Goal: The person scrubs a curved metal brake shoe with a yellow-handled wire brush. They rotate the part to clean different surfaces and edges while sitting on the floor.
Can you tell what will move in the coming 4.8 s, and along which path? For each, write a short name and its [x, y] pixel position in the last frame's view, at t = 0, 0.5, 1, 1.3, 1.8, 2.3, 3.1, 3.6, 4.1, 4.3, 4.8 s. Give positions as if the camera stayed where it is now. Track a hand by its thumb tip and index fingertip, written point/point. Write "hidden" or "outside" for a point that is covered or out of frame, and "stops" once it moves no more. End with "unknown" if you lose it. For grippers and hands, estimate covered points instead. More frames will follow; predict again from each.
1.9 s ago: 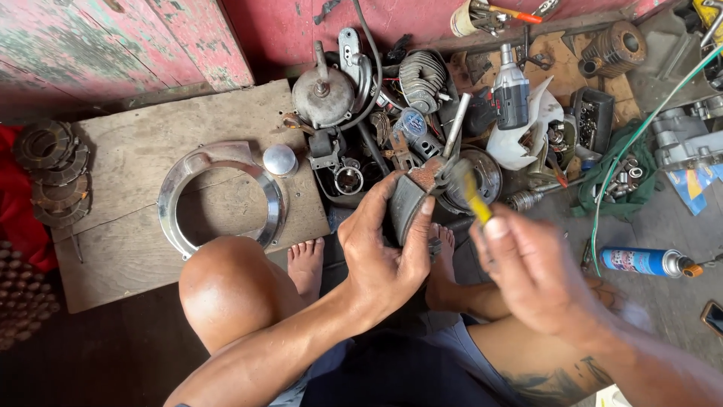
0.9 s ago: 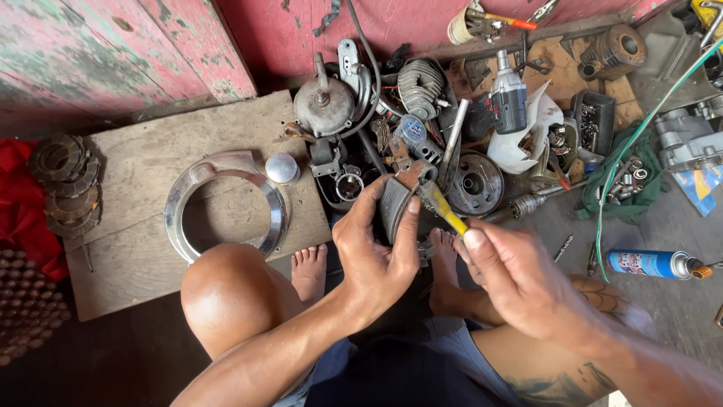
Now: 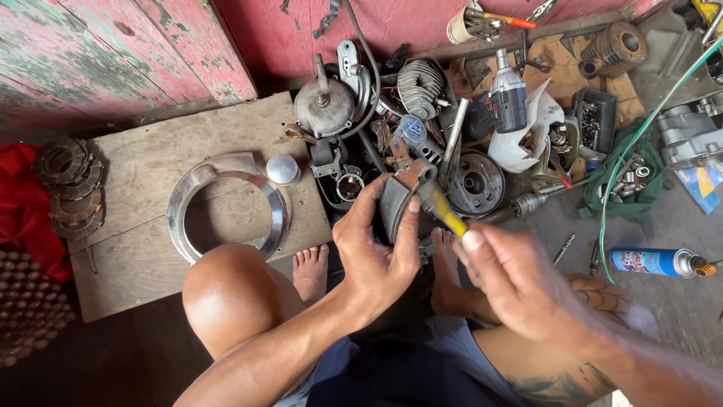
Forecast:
curved metal brake shoe: [399, 201] [402, 201] [398, 203] [397, 203] [400, 205] [414, 243] [420, 270] [417, 268] [425, 280] stops
yellow-handled wire brush: [453, 220] [461, 214] [467, 208] [455, 213] [455, 209] [513, 172] [469, 221] [467, 220] [492, 240] [482, 236] [485, 237]
left hand: [412, 199]/[401, 184] [416, 200]/[403, 186] [413, 203]/[401, 188] [412, 202]/[403, 188] [415, 203]/[411, 189] [414, 195]/[429, 209] [434, 219]/[457, 253] [433, 221]/[454, 254] [447, 220]/[466, 272] [443, 209]/[467, 273] [443, 210]/[465, 278]
right hand: [467, 243]/[465, 276] [474, 237]/[474, 273] [484, 220]/[494, 261] [472, 236]/[473, 269] [469, 233]/[467, 265] [528, 187]/[510, 222] [484, 232]/[490, 266] [480, 232]/[498, 253] [506, 235]/[523, 257] [482, 229]/[545, 249] [492, 234]/[545, 254]

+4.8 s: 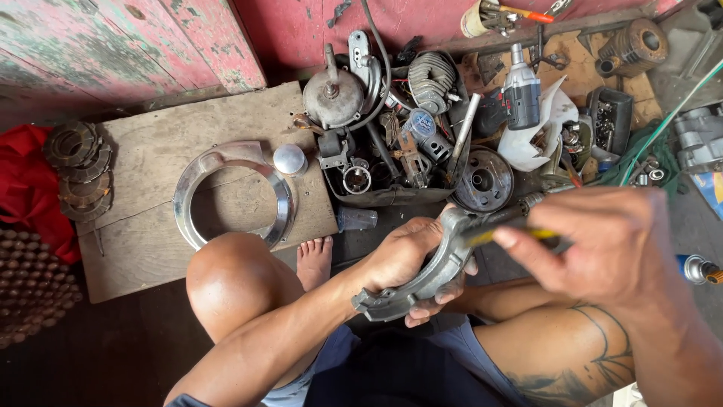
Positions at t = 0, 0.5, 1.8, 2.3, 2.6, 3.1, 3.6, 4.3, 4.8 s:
yellow-handled wire brush: [495, 235] [506, 221] [489, 247] [505, 218] [538, 228] [478, 241] [493, 235] [503, 217] [470, 244]
left hand: [452, 206]/[472, 276] [447, 205]/[472, 273] [448, 209]/[464, 278] [447, 212]/[464, 276] [450, 209]/[469, 270] [440, 199]/[466, 261] [447, 206]/[469, 266] [447, 207]/[469, 266] [440, 196]/[450, 262]
right hand: [502, 233]/[556, 255] [517, 226]/[557, 243] [486, 244]/[553, 257] [519, 222]/[550, 238] [550, 229]/[583, 254] [481, 246]/[534, 265] [492, 237]/[543, 247] [506, 212]/[564, 233] [469, 243]/[521, 255]

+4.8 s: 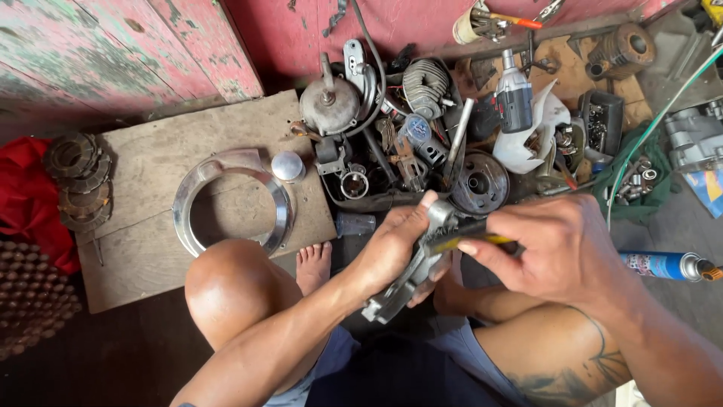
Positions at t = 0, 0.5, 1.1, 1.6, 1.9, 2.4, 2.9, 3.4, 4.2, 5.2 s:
curved metal brake shoe: [416, 269] [401, 218] [400, 213] [395, 203] [390, 199] [396, 198] [385, 203] [374, 207] [388, 207] [404, 209]
yellow-handled wire brush: [465, 240] [461, 228] [438, 215] [426, 205] [418, 199] [429, 201] [426, 222] [423, 233] [430, 215] [434, 232]
left hand: [434, 193]/[446, 259] [378, 151]/[431, 180] [379, 150]/[427, 169] [349, 154]/[400, 158] [343, 149]/[403, 144] [350, 144]/[414, 152] [342, 146]/[399, 142] [328, 149]/[391, 144] [348, 147]/[414, 154] [371, 190]/[400, 146]
right hand: [464, 239]/[516, 249] [480, 243]/[461, 218] [460, 241]/[451, 226] [436, 225]/[426, 219] [433, 224]/[419, 201] [445, 213]/[427, 200] [442, 236]/[427, 218] [440, 247]/[418, 234] [447, 233]/[432, 212] [447, 249]/[433, 238]

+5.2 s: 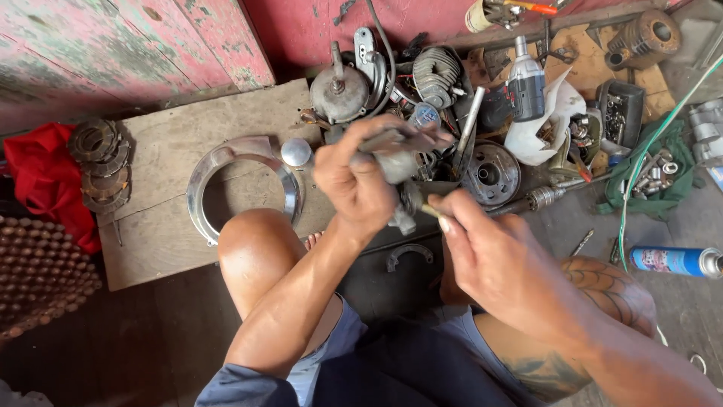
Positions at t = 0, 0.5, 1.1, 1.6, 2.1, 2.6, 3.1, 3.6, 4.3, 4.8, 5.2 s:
curved metal brake shoe: [399, 181] [373, 179] [387, 163] [391, 178] [403, 163] [394, 174] [412, 174] [405, 178] [400, 169] [402, 169] [400, 161]
yellow-handled wire brush: [433, 210] [430, 219] [404, 156] [437, 229] [421, 158] [429, 226] [442, 209] [433, 208] [437, 207] [438, 194] [413, 141]
left hand: [366, 159]/[397, 120] [328, 156]/[377, 122] [349, 111]/[406, 130] [358, 146]/[388, 118] [363, 113]/[423, 125] [367, 138]/[400, 126] [390, 153]/[413, 123] [375, 150]/[398, 125] [367, 145]/[394, 115] [365, 118]/[413, 118] [365, 122]/[404, 152]
right hand: [444, 227]/[432, 216] [446, 231]/[427, 219] [425, 193]/[409, 175] [457, 244]/[442, 239] [435, 180]/[428, 162] [440, 241]/[432, 239] [453, 218]/[439, 212] [442, 221]/[437, 216] [449, 218]/[435, 210] [445, 209]/[436, 200] [426, 166]/[418, 146]

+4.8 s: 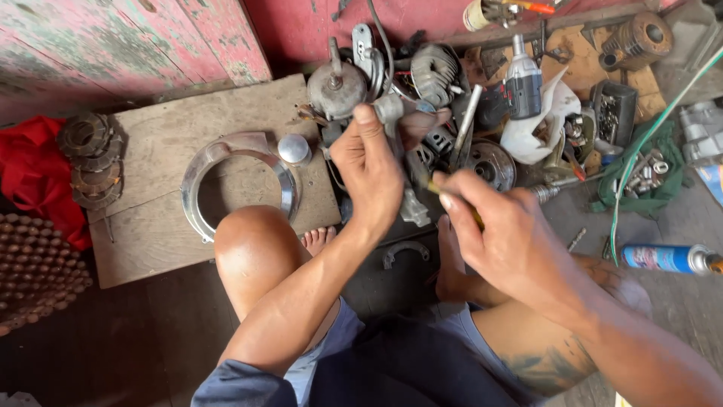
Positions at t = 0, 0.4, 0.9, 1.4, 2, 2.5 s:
curved metal brake shoe: [401, 162] [398, 155] [409, 171] [396, 234] [396, 217] [399, 212]
yellow-handled wire brush: [437, 188] [412, 134] [485, 132] [509, 174] [499, 228] [477, 223]
left hand: [364, 109]/[412, 110] [363, 114]/[402, 145] [386, 120]/[445, 162] [405, 167]/[426, 202] [395, 170]/[429, 168] [393, 167]/[431, 160]
right hand: [445, 202]/[435, 193] [426, 158]/[417, 139] [489, 147]/[490, 108] [504, 186]/[502, 157] [491, 244]/[506, 191] [472, 246]/[464, 195]

